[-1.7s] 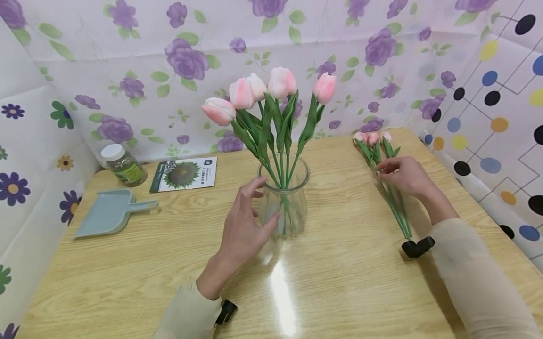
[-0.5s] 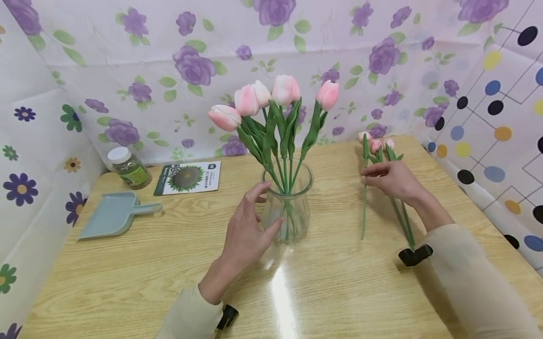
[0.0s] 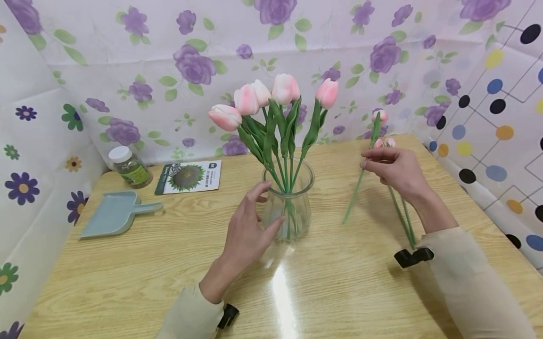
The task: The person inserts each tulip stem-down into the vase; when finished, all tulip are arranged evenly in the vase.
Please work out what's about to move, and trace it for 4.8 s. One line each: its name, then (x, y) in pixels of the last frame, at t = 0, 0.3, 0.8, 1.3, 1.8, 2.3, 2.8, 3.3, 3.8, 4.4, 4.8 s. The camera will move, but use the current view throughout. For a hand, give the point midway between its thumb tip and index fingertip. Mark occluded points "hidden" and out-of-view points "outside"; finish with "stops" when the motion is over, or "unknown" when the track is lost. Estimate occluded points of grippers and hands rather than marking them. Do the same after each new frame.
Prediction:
pink tulip: (367, 160) (366, 156) (366, 147) (367, 137) (372, 120) (371, 101) (346, 101) (318, 121) (306, 136) (296, 149) (297, 147)
right hand: (355, 160) (354, 156) (352, 148) (354, 137) (354, 125) (339, 126) (316, 140) (299, 155) (292, 164) (295, 168) (338, 146)

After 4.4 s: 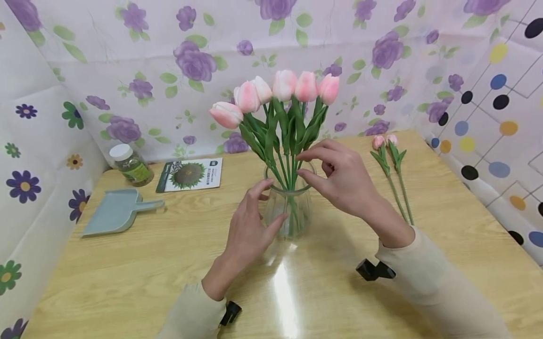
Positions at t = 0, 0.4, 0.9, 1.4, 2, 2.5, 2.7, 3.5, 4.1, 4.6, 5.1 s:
pink tulip: (390, 180) (390, 180) (390, 180) (390, 180) (395, 185) (395, 187) (389, 188) (377, 173) (379, 154) (380, 140) (377, 128)
right hand: (296, 166) (340, 143) (376, 149) (383, 169) (382, 183) (381, 186) (375, 186) (364, 173) (364, 156) (360, 143) (355, 130)

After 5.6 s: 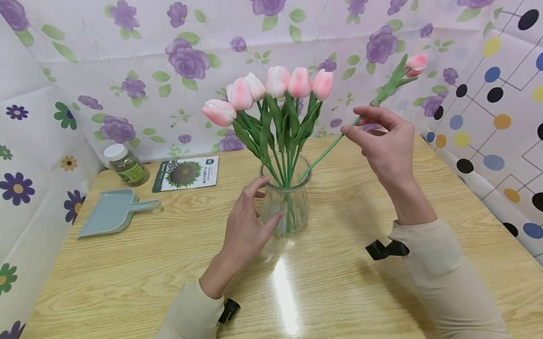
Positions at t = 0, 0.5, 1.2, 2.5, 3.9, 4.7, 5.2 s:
pink tulip: (363, 115) (361, 96) (319, 103) (279, 149) (271, 146) stops
right hand: (343, 121) (331, 121) (296, 139) (279, 170) (388, 156) (384, 175) (384, 176)

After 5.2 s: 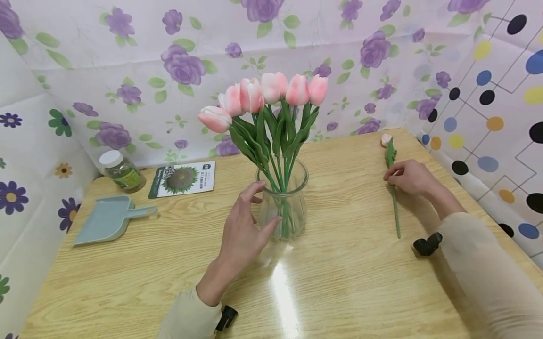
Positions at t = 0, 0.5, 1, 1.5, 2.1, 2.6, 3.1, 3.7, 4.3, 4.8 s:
pale pink tulip: (393, 181) (388, 175) (385, 171) (383, 157) (384, 141) (383, 128) (379, 111) (367, 93) (326, 106) (303, 122)
right hand: (380, 178) (377, 174) (374, 172) (371, 159) (369, 143) (368, 129) (361, 116) (342, 112) (305, 138) (289, 158)

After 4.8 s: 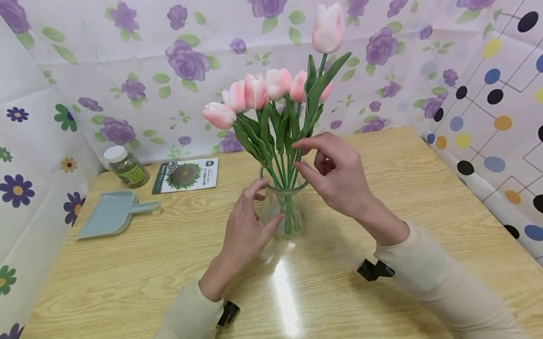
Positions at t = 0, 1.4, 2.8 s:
pale pink tulip: (308, 120) (291, 152) (315, 157)
left hand: (272, 197) (272, 197) (224, 180)
right hand: (292, 156) (285, 172) (357, 141)

